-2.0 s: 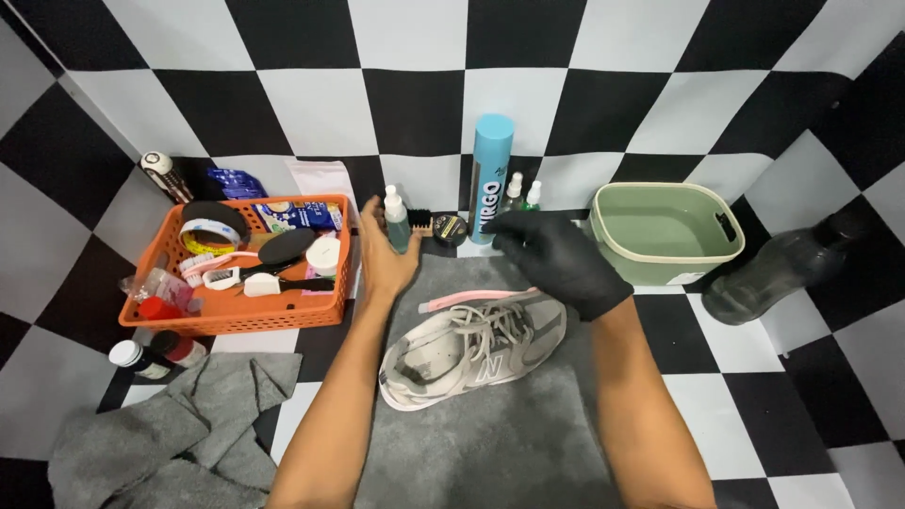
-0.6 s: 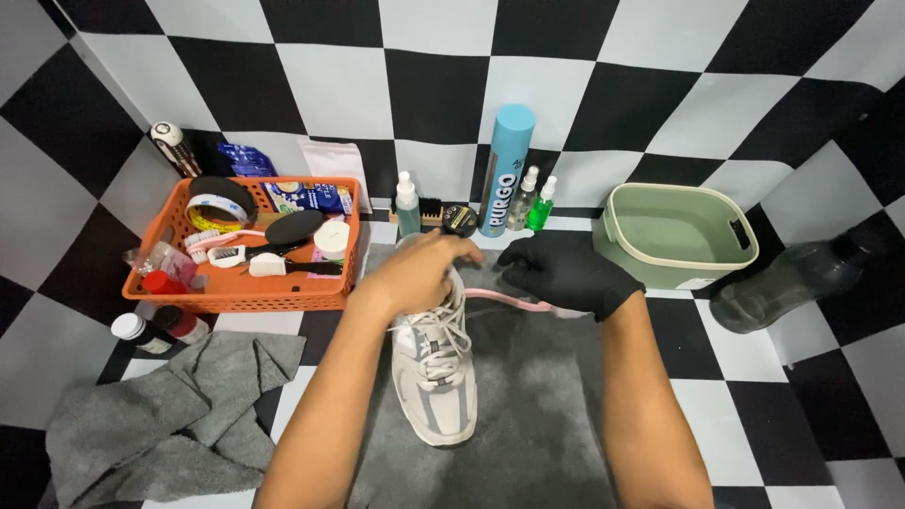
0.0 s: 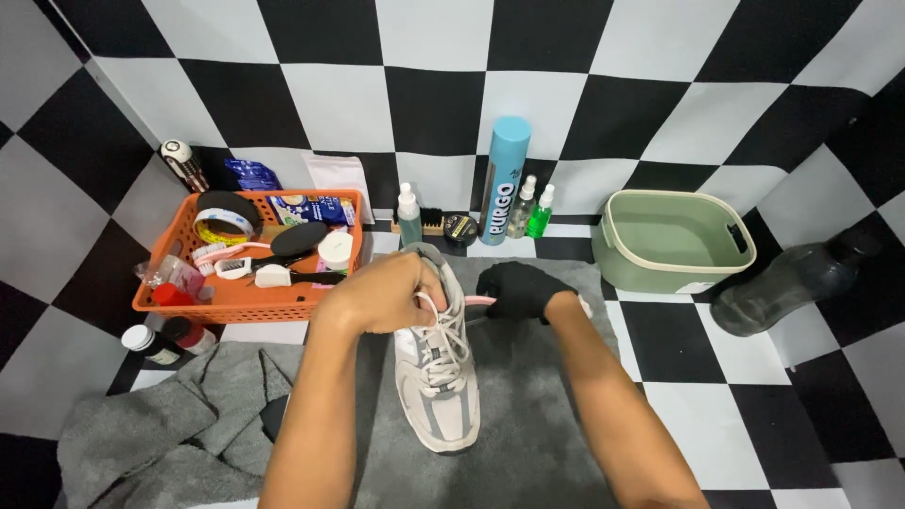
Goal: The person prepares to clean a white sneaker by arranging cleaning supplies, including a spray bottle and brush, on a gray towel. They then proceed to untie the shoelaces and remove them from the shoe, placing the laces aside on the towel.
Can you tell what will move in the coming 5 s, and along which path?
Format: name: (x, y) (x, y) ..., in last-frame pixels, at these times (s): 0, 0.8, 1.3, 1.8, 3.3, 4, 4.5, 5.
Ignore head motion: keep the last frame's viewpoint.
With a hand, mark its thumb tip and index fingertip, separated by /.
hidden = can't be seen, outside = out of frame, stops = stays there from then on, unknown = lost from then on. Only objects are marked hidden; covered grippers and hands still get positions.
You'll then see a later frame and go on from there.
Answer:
white shoelace: (443, 339) (438, 334) (440, 321) (442, 321) (449, 324) (451, 317) (460, 314) (456, 332)
left hand: (430, 320)/(440, 315) (439, 288)/(454, 292) (438, 263)/(453, 266) (439, 258)/(456, 253) (443, 297)/(458, 265) (451, 300)/(456, 292) (447, 294)/(443, 307) (461, 282)/(470, 285)
right hand: (487, 316)/(478, 294) (482, 318)/(494, 306) (500, 313)/(513, 290) (496, 274)/(503, 270) (476, 301)/(464, 287) (488, 265)/(483, 254) (661, 200)/(659, 200) (509, 293)/(486, 256)

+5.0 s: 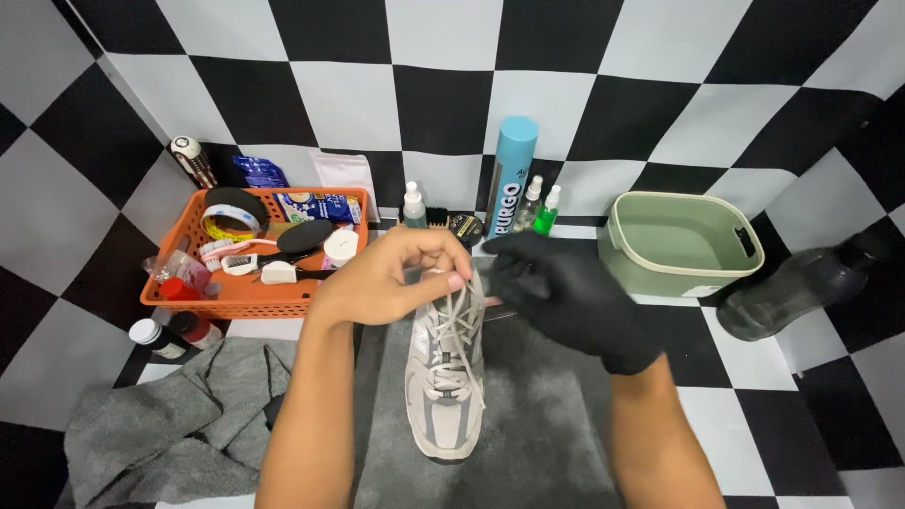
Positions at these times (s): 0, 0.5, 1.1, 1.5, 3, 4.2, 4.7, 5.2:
white shoelace: (455, 328) (443, 335) (448, 339) (448, 338) (446, 341) (453, 323) (448, 347) (455, 329)
left hand: (461, 278)/(470, 281) (356, 259)/(421, 235) (439, 322)/(448, 314) (441, 314)/(446, 312) (423, 310)/(430, 291) (425, 316)/(430, 295) stops
right hand: (509, 290)/(487, 252) (488, 308)/(495, 305) (465, 322)/(469, 303) (457, 329)/(463, 315) (448, 296)/(454, 295) (499, 255)/(505, 255) (444, 302)/(444, 301) (487, 254)/(487, 256)

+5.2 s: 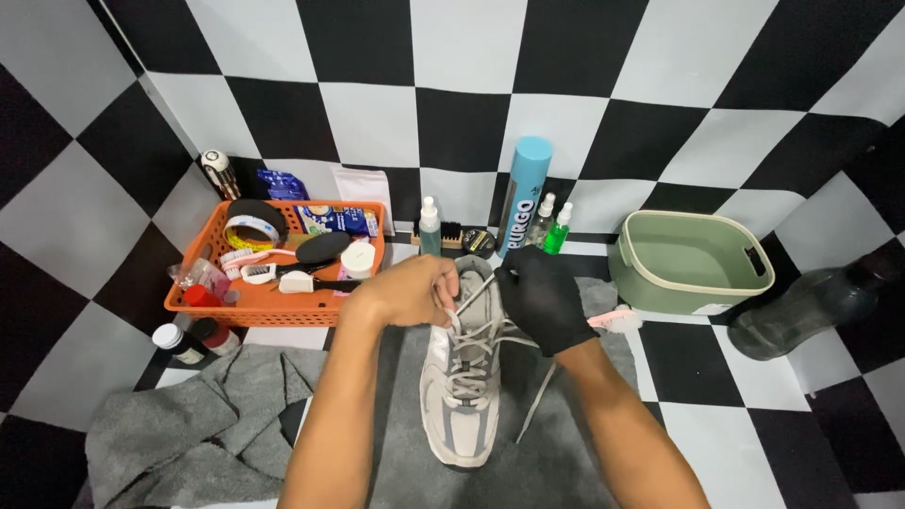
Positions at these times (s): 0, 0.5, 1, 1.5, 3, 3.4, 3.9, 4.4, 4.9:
left hand: (446, 330)/(448, 306) (469, 313)/(466, 306) (470, 319)/(463, 317) (482, 316)/(482, 317) (478, 321)/(482, 312) (451, 308)/(450, 316) (423, 288)/(430, 299) (473, 312)/(478, 321) (456, 313)/(452, 319)
right hand: (502, 267)/(502, 269) (544, 281)/(552, 277) (494, 320)/(489, 311) (492, 312)/(495, 308) stops

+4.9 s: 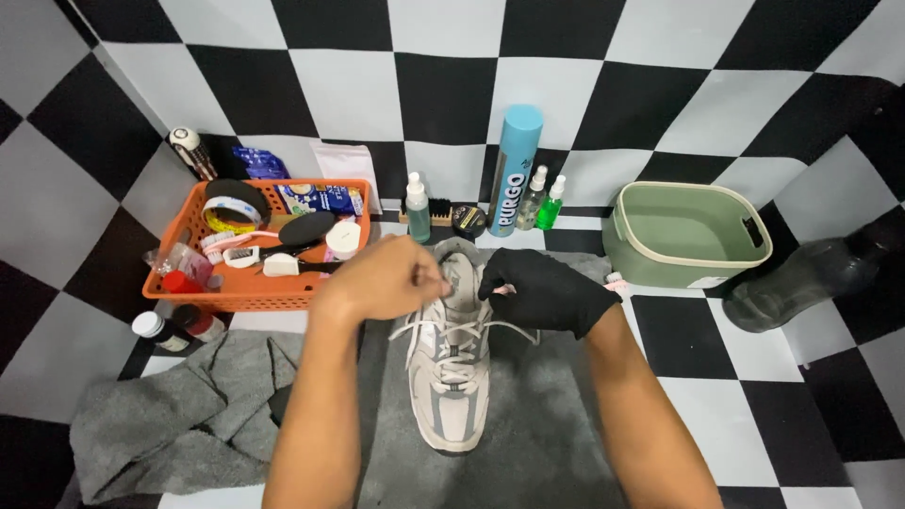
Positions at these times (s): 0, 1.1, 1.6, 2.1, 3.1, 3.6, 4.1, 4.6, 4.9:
left hand: (444, 297)/(441, 303) (462, 327)/(458, 325) (442, 305)/(451, 319) (465, 317)/(464, 324) (455, 302)/(458, 305) (470, 328)/(469, 308) (473, 310)/(473, 316) (440, 264)/(446, 292) (411, 250)/(420, 270)
right hand: (486, 294)/(490, 287) (471, 287)/(471, 287) (482, 286)/(467, 284) (478, 295)/(478, 298) (479, 287)/(474, 294) (480, 289)/(469, 282) (479, 288)/(470, 281) (482, 291)/(476, 299) (480, 295)/(481, 300)

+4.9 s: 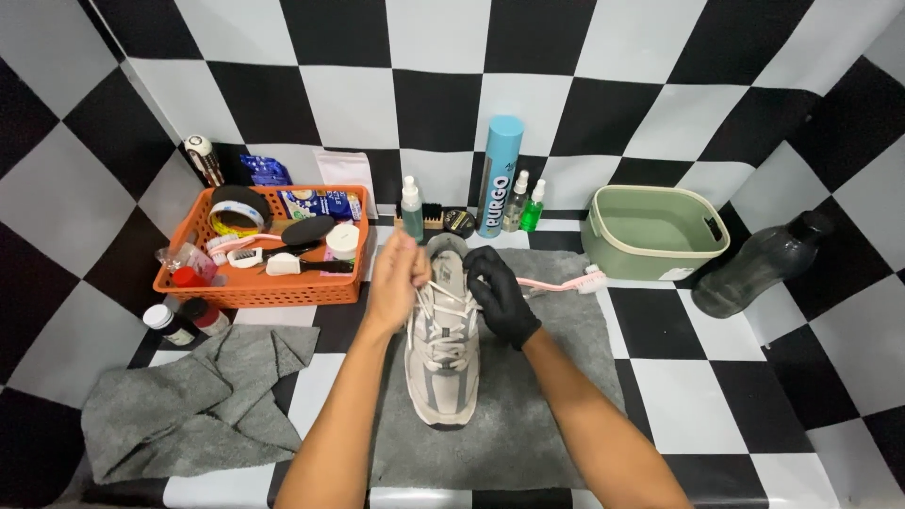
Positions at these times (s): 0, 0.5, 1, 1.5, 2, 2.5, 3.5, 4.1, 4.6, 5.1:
white and gray sneaker: (443, 335) (436, 334) (434, 334) (435, 332) (433, 330) (436, 329) (487, 309) (484, 309) stops
white shoelace: (443, 314) (439, 323) (437, 323) (430, 315) (434, 318) (443, 309) (497, 293) (491, 297) (473, 296) (480, 296)
pink long-handled brush: (557, 287) (557, 287) (557, 287) (557, 287) (557, 287) (556, 289) (726, 388) stops
clear toothbrush: (536, 294) (536, 294) (536, 294) (536, 294) (536, 294) (493, 300) (705, 360) stops
left hand: (407, 238)/(415, 256) (443, 292)/(443, 258) (445, 305)/(449, 298) (420, 283)/(414, 292) (435, 274)/(435, 261) (442, 304)/(446, 294) (492, 272)/(502, 273) (487, 278)/(491, 280) (389, 239)/(391, 243) (472, 288)/(486, 255)
right hand: (469, 278)/(470, 285) (464, 278)/(468, 285) (462, 277)/(463, 282) (459, 280)/(467, 281) (455, 280)/(467, 281) (488, 312)/(486, 274) (547, 300)/(547, 269) (502, 253)/(495, 259) (511, 250)/(503, 258) (481, 291)/(485, 274)

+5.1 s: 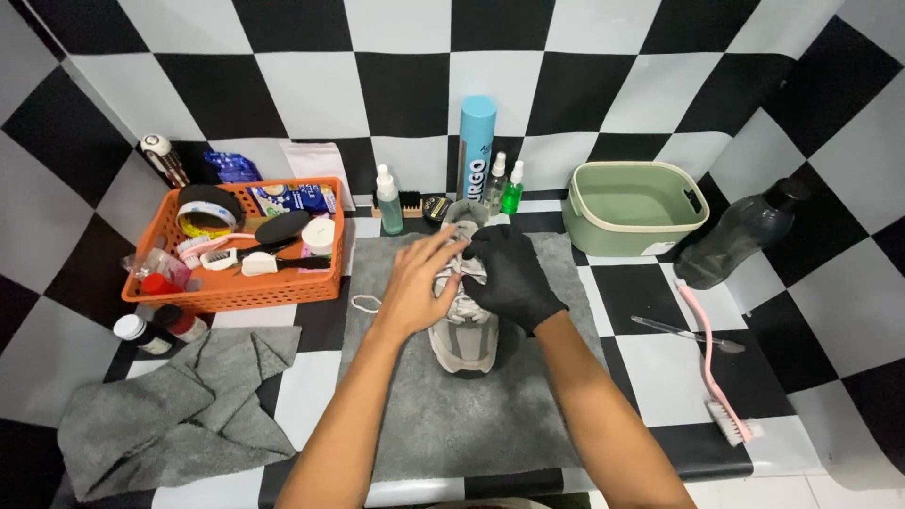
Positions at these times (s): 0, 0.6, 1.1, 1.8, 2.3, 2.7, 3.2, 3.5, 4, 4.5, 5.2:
white shoelace: (464, 286) (472, 271) (467, 285) (476, 267) (463, 281) (478, 266) (469, 291) (462, 290) (462, 289) (460, 290) (471, 279)
left hand: (455, 278)/(467, 244) (463, 279)/(455, 252) (458, 278)/(456, 251) (460, 279)/(459, 252) (460, 278)/(461, 248) (458, 282)/(459, 254) (449, 276)/(451, 267) (454, 286)/(469, 249) (451, 278)/(449, 261) stops
right hand: (465, 280)/(468, 263) (500, 244)/(496, 226) (469, 270)/(467, 260) (536, 229)/(532, 225) (465, 262)/(466, 261) (544, 225)/(542, 222) (483, 260)/(482, 245) (460, 290)/(462, 274) (466, 282)/(468, 278) (463, 274)/(462, 268) (511, 237)/(512, 232)

